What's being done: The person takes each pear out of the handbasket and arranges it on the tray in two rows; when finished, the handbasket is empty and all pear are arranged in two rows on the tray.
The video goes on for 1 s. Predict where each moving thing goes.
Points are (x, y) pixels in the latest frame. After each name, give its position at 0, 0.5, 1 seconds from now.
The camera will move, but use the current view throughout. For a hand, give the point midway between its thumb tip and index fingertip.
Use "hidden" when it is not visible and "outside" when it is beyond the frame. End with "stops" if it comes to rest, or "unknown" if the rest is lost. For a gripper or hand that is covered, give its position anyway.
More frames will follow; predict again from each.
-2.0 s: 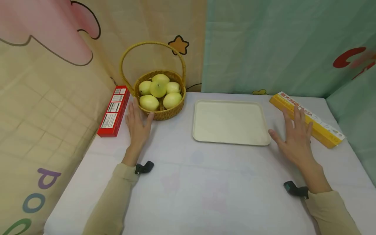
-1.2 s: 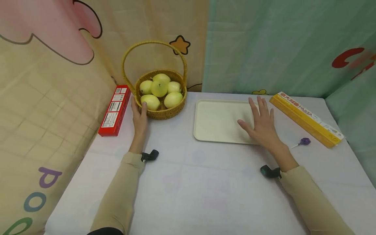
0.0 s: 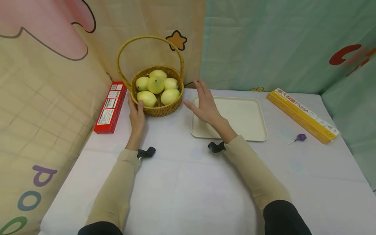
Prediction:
right hand: (187, 89) (169, 84) (156, 81)

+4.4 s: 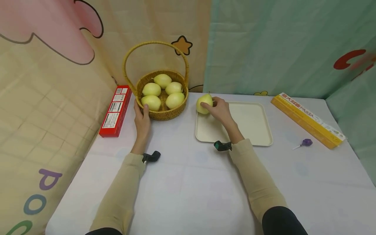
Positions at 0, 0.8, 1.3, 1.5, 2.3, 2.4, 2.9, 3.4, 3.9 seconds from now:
right hand: (205, 101) (205, 101) (207, 101) (205, 101) (200, 91) (194, 90) (159, 89) (145, 96) (146, 99)

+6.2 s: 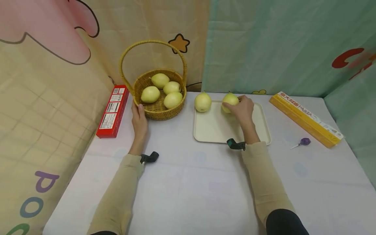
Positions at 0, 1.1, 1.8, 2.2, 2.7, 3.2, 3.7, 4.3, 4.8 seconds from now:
pale yellow-green pear: (150, 95) (150, 95) (150, 95) (150, 95) (150, 95) (148, 94) (147, 96) (146, 99) (145, 101)
right hand: (230, 100) (228, 87) (191, 92) (166, 87) (148, 85) (145, 89) (146, 93) (145, 96) (142, 98)

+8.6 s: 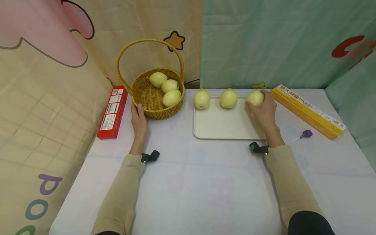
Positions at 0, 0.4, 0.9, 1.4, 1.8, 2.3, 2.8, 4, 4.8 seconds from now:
pale yellow-green pear: (172, 98) (172, 98) (172, 98) (172, 98) (172, 98) (172, 98) (172, 98) (167, 99) (159, 101)
right hand: (255, 96) (256, 94) (257, 88) (250, 87) (241, 89) (233, 92) (208, 95) (162, 96) (156, 99)

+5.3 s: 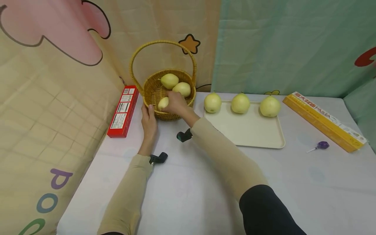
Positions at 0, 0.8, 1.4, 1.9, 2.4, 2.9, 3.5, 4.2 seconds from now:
pale yellow-green pear: (164, 104) (175, 101) (196, 123) (207, 133) (211, 132) (211, 132) (208, 135) (208, 135)
right hand: (161, 102) (171, 100) (192, 122) (203, 131) (207, 131) (207, 127) (204, 118) (187, 97)

